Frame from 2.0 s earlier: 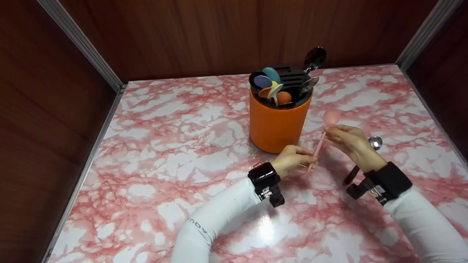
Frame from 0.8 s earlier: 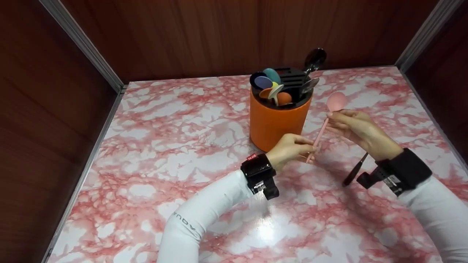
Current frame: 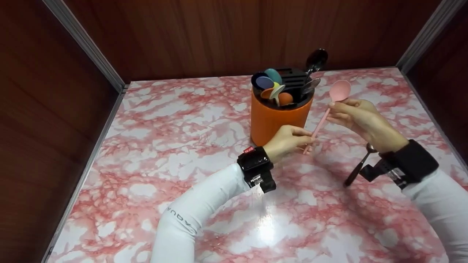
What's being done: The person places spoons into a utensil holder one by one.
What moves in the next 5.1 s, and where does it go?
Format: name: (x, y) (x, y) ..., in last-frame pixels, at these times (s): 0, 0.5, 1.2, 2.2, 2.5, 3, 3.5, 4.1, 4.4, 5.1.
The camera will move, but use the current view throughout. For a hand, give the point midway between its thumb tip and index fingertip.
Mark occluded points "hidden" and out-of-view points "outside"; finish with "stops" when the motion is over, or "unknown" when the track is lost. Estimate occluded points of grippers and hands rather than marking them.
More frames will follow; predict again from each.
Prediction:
pink plastic spoon: (325, 115) (325, 106) (329, 87) (333, 63) (328, 68) (319, 78) (314, 85) (310, 89) stops
left hand: (318, 136) (317, 130) (309, 126) (294, 142) (288, 145) (282, 149) (282, 153) (281, 155) (283, 157) (284, 159)
right hand: (335, 103) (334, 92) (341, 72) (340, 53) (334, 57) (325, 69) (318, 76) (317, 87) (327, 94) (344, 111)

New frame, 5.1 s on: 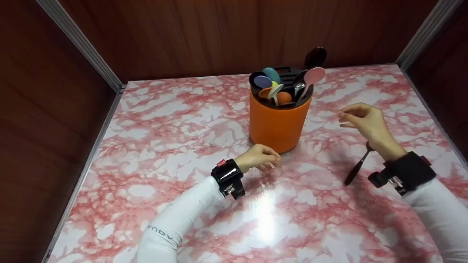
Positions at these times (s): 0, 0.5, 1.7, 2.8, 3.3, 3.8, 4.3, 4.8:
metal spoon with dark handle: (363, 159) (363, 159) (364, 158) (362, 161) (357, 159) (341, 155) (334, 155) (328, 157)
left hand: (284, 158) (284, 162) (279, 166) (280, 169) (282, 169) (285, 169) (293, 169) (297, 168)
right hand: (344, 110) (360, 125) (369, 151) (363, 153) (358, 152) (344, 147) (336, 148) (331, 148)

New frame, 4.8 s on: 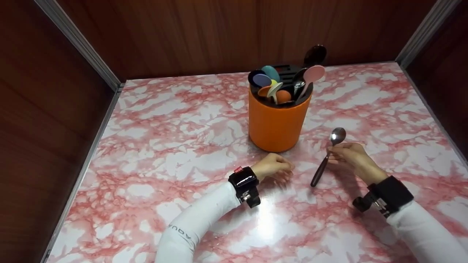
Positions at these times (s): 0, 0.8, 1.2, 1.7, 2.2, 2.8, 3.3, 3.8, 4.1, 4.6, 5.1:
metal spoon with dark handle: (328, 156) (319, 153) (317, 152) (323, 144) (327, 135) (331, 122) (333, 109) (330, 97) (330, 92) (331, 84) (329, 78)
left hand: (297, 166) (306, 167) (308, 167) (312, 162) (316, 154) (317, 143) (318, 132) (315, 121) (313, 119) (313, 117) (306, 120)
right hand: (331, 147) (325, 145) (324, 143) (328, 135) (333, 124) (337, 112) (339, 98) (338, 86) (337, 82) (337, 74) (336, 68)

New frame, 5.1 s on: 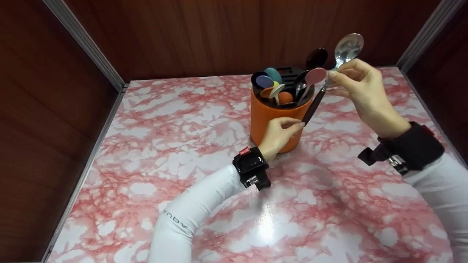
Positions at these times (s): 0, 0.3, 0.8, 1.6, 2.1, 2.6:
metal spoon with dark handle: (330, 80) (333, 69) (335, 58) (323, 68) (318, 76) (310, 84)
left hand: (307, 121) (299, 127) (290, 134) (289, 140) (288, 143) (285, 146)
right hand: (337, 71) (339, 61) (342, 49) (328, 60) (321, 71) (311, 81)

